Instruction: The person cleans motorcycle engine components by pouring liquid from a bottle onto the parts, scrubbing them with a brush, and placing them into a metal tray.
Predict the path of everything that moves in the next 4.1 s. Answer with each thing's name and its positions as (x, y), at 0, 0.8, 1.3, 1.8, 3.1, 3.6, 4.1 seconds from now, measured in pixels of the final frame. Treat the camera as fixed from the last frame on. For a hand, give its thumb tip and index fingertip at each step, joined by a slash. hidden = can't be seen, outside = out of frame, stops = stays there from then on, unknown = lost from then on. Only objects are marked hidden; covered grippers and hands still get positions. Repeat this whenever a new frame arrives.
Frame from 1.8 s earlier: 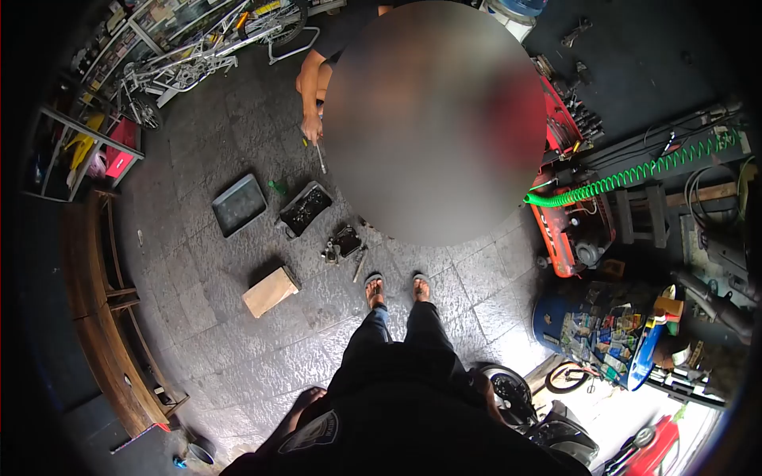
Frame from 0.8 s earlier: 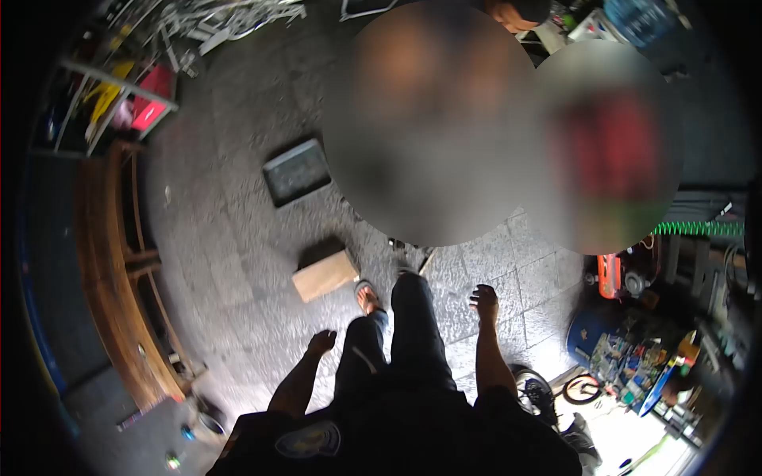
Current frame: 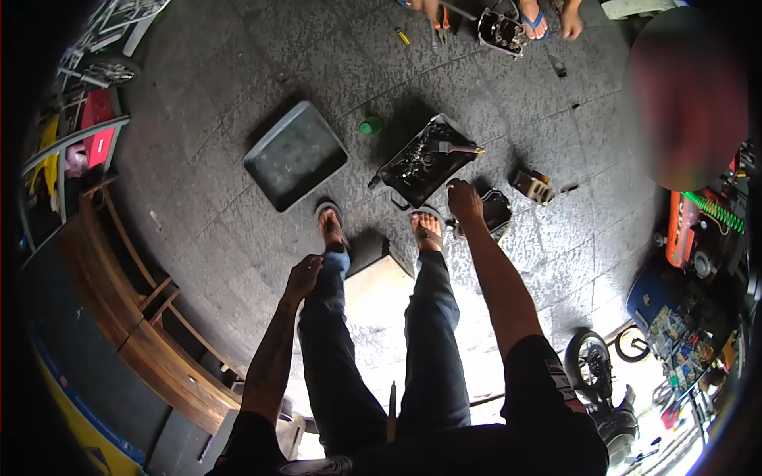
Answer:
green plastic bottle: (370, 126) (370, 126) (370, 126) (370, 126) (370, 126) (390, 132) (476, 218)
metal camshaft: hidden hidden hidden hidden (358, 192) (363, 190) (376, 197)
paintbrush with purple and yellow handle: (452, 148) (435, 158) (409, 162) (419, 171) (361, 198) stops
left hand: (318, 257)/(321, 256) (359, 204)/(363, 203) (338, 203)/(349, 199) (356, 198)/(364, 196) (347, 173)/(366, 183) (351, 170)/(370, 180) (384, 181)/(386, 184)
right hand: (453, 187)/(451, 184) (437, 158)/(443, 146) (414, 161)/(419, 150) (425, 164)/(430, 153) (381, 150)/(389, 131) (376, 141)/(388, 127) (466, 213)/(487, 205)

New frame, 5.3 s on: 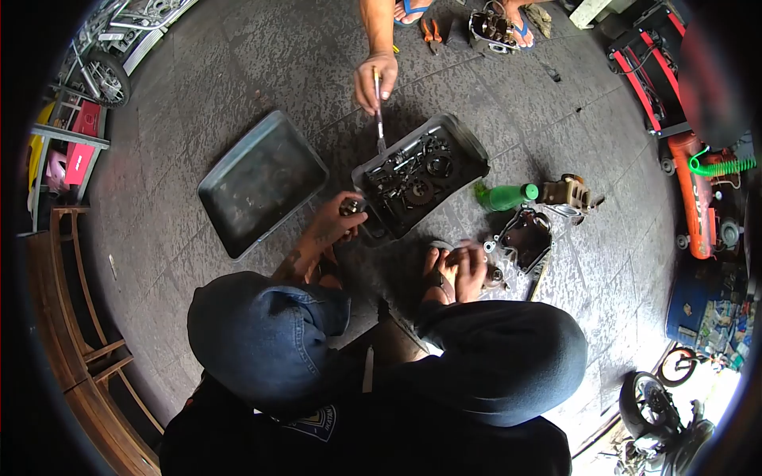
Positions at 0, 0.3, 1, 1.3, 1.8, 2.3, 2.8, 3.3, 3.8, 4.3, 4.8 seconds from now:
green plastic bottle: (505, 196) (505, 196) (505, 196) (505, 196) (505, 196) (505, 196) (505, 196) (505, 196) (505, 196) (511, 159) (482, 204)
metal camshaft: (350, 214) (349, 232) (336, 260) (335, 260) (336, 259) (336, 262) (224, 218) (223, 115) (387, 199) (408, 185) (418, 187)
left hand: (363, 211)/(362, 198) (366, 226)/(368, 227) (332, 242)/(352, 244) (334, 241)/(354, 244) (336, 241)/(354, 246) (334, 240)/(351, 251) (210, 193)/(242, 201) (227, 56)/(259, 81) (386, 164)/(401, 185) (388, 159)/(416, 173) (397, 164)/(428, 170)
right hand: (461, 250)/(464, 244) (420, 255)/(419, 257) (411, 258)/(418, 260) (412, 258)/(420, 261) (412, 257)/(421, 262) (411, 258)/(418, 259) (466, 251)/(462, 257) (491, 203)/(512, 200) (489, 151)/(520, 145) (495, 183)/(516, 169) (507, 231)/(505, 194)

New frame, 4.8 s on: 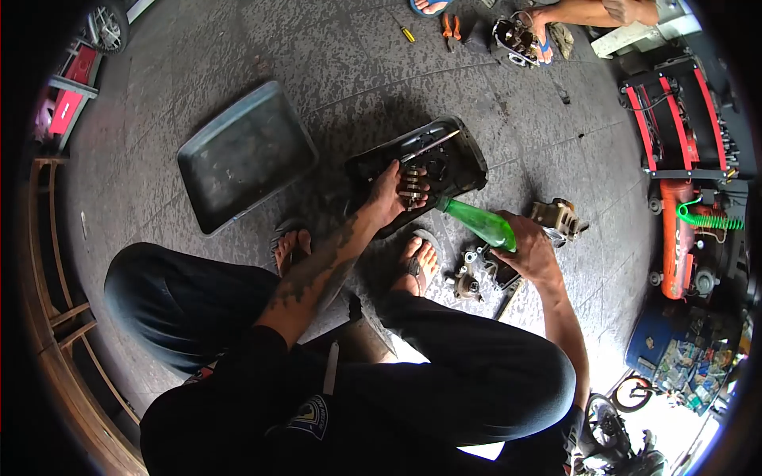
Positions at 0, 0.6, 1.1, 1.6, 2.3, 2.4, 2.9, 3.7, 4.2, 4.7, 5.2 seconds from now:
green plastic bottle: (481, 224) (460, 186) (460, 182) (462, 185) (451, 196) (451, 196) (461, 195) (462, 190) (461, 201) (471, 213) (491, 204)
metal camshaft: (411, 187) (410, 176) (411, 179) (412, 179) (403, 179) (404, 186) (410, 181) (405, 181) (403, 180) (393, 180) (407, 179)
left hand: (393, 160)/(424, 172) (403, 159)/(415, 162) (409, 164)/(418, 163) (405, 161)/(421, 164) (399, 154)/(417, 164) (408, 159)/(419, 167) (404, 160)/(420, 170) (399, 161)/(425, 171) (392, 156)/(416, 162) (384, 157)/(404, 163) (411, 171)/(415, 167)
right hand: (497, 250)/(502, 213) (495, 215)/(491, 176) (500, 207)/(498, 174) (503, 211)/(500, 178) (491, 220)/(487, 184) (490, 222)/(487, 185) (499, 222)/(499, 187) (502, 214)/(502, 183) (495, 225)/(496, 193) (492, 238)/(496, 209) (514, 227)/(515, 201)

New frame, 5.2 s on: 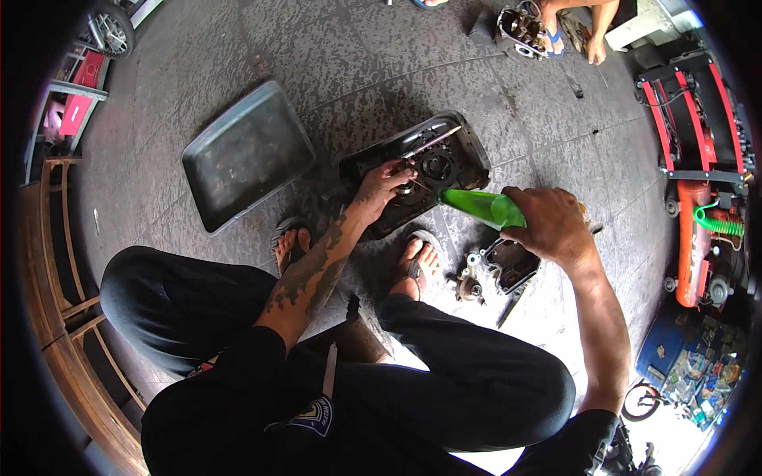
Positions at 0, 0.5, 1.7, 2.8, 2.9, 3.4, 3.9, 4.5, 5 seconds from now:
green plastic bottle: (485, 207) (483, 215) (469, 224) (505, 203) stops
metal camshaft: (404, 178) (405, 174) (393, 188) (373, 182) (372, 183) (366, 183) (380, 184) stops
paintbrush with purple and yellow handle: (431, 143) (431, 143) (431, 143) (431, 143) (431, 143) (430, 140) (441, 164) (445, 165) (446, 160)
left hand: (408, 170)/(413, 165) (403, 164)/(410, 159) (390, 161)/(405, 168) (355, 158)/(381, 165) (357, 159)/(380, 166) (350, 160)/(377, 165) (367, 161)/(386, 169) (362, 161)/(383, 166) (370, 156)/(388, 166)
right hand: (511, 233)/(514, 204) (511, 238)/(515, 208) (486, 255)/(491, 217) (458, 227)/(466, 219) (439, 198)/(444, 190) (416, 141)/(427, 155) (428, 162)/(438, 163) stops

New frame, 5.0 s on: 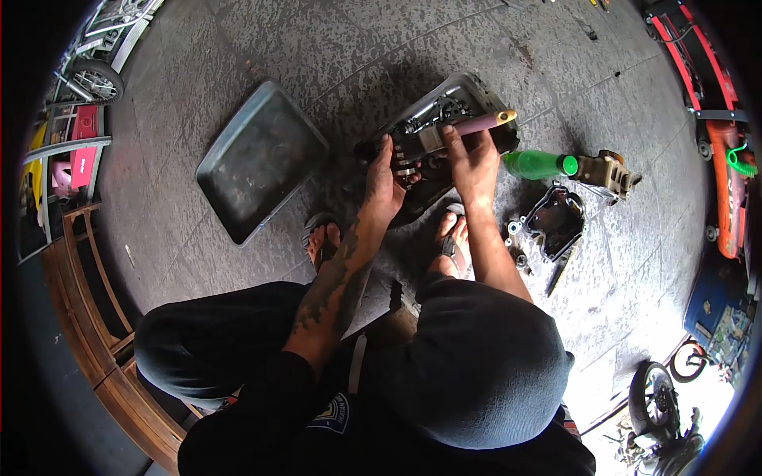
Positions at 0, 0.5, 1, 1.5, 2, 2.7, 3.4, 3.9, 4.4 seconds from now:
paintbrush with purple and yellow handle: (466, 127) (463, 133) (455, 132) (466, 145) (454, 145) (456, 135) (466, 133) (459, 139) (476, 143)
right hand: (450, 129)/(458, 129) (447, 134)/(460, 132) (446, 133)/(457, 131) (455, 144)/(463, 141) (448, 142)/(455, 141) (448, 134)/(459, 132) (452, 136)/(463, 136) (446, 139)/(456, 137) (459, 140)/(464, 139)

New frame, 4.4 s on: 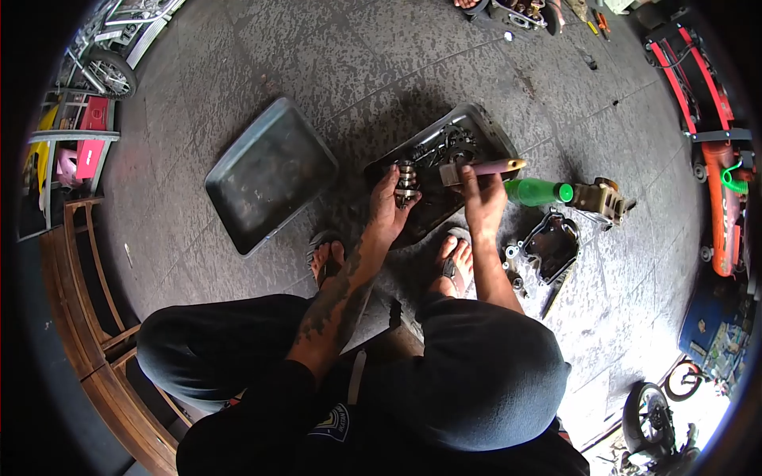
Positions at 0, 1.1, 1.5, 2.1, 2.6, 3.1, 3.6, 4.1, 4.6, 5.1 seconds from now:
green plastic bottle: (537, 192) (537, 192) (537, 192) (537, 192) (537, 192) (537, 192) (537, 192) (537, 192) (537, 192) (542, 174)
paintbrush with purple and yellow handle: (479, 170) (466, 169) (474, 169) (466, 173) (475, 169) (470, 169) (488, 161) (479, 129) stops
left hand: (391, 168)/(401, 167) (393, 169)/(412, 174) (394, 163)/(412, 170) (391, 164)/(411, 165) (391, 166)/(412, 167) stops
right hand: (464, 168)/(468, 167) (459, 165)/(465, 167) (463, 165)/(468, 165) (453, 170)/(460, 168) (464, 167)/(468, 165) (464, 166)/(468, 165) (478, 157)/(485, 157) (488, 134)/(497, 127) (506, 216)/(547, 209) (519, 197)/(541, 183)

